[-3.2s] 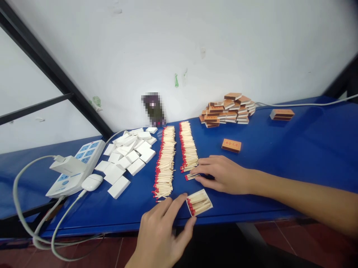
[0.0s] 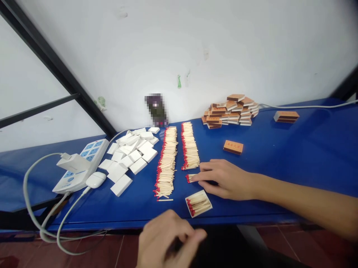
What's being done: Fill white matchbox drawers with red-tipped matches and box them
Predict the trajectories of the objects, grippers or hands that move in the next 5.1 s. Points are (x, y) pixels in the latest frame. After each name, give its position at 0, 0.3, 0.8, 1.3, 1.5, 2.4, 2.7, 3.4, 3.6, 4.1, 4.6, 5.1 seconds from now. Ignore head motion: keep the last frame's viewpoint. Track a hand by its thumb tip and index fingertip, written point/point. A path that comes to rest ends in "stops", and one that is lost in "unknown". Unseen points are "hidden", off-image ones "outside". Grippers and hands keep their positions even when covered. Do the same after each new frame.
left hand: (190, 221)/(187, 232) (192, 217)/(184, 196) (192, 213)/(188, 197) stops
right hand: (201, 182)/(192, 184) (200, 181)/(192, 183) (201, 178)/(191, 175) (201, 174)/(189, 169) (198, 168)/(194, 167) (197, 168)/(196, 170) (202, 180)/(202, 181) (194, 166)/(195, 169) (195, 167)/(195, 170) (195, 169)/(197, 174) (200, 171)/(204, 177) (198, 187)/(202, 181)

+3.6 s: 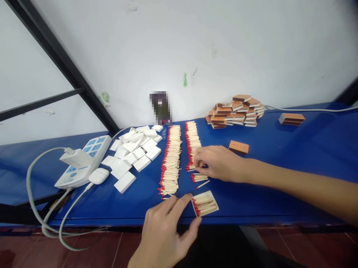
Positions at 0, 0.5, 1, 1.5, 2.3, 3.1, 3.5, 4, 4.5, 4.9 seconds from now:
small bunch of red-tipped matches: (199, 178) (199, 178) (199, 178) (201, 180) (205, 182) (201, 200) stops
right hand: (200, 166)/(200, 169) (199, 168)/(201, 174) (205, 171)/(209, 177) (204, 186)/(207, 180) (213, 188)/(217, 185) (210, 204)/(214, 207) (209, 202)/(208, 204) (209, 200)/(215, 204) (206, 200)/(212, 206) (205, 201)/(212, 201)

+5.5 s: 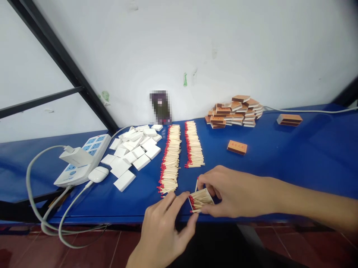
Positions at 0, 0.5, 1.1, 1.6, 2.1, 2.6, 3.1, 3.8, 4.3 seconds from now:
single red-tipped match: (196, 185) (196, 185) (198, 173) (200, 183) (201, 188) hidden hidden hidden hidden
left hand: (193, 210)/(190, 194) (192, 210)/(191, 194) (188, 215)/(201, 210) (192, 211)/(198, 204) (192, 211)/(196, 195) (191, 209)/(195, 197) stops
right hand: (203, 210)/(206, 200) (201, 192)/(201, 193) (203, 176)/(200, 178) (210, 189)/(194, 183) (202, 191)/(205, 192) (204, 190)/(202, 188) (198, 165)/(200, 167) (201, 170)/(204, 173) (204, 177)/(208, 181)

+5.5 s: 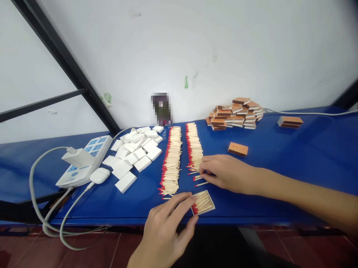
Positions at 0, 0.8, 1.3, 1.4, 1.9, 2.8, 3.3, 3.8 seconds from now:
white matchbox drawer with matches: (202, 203) (204, 208) (206, 212) (206, 212) (204, 208) (202, 205) stops
small bunch of red-tipped matches: (200, 179) (203, 184) (203, 184) (203, 184) (205, 186) (201, 200) (200, 199) hidden
left hand: (192, 212)/(196, 199) (193, 216)/(198, 204) (195, 220)/(199, 207) (195, 220)/(199, 207) (194, 217)/(198, 203) (195, 214)/(195, 196) (194, 215)/(201, 206) (189, 215)/(202, 206)
right hand: (203, 175)/(206, 179) (201, 171)/(202, 175) (208, 179)/(209, 183) (208, 182)/(207, 184) (209, 186)/(212, 188) (216, 204)/(217, 206) (212, 204)/(212, 210) (198, 178)/(197, 181)

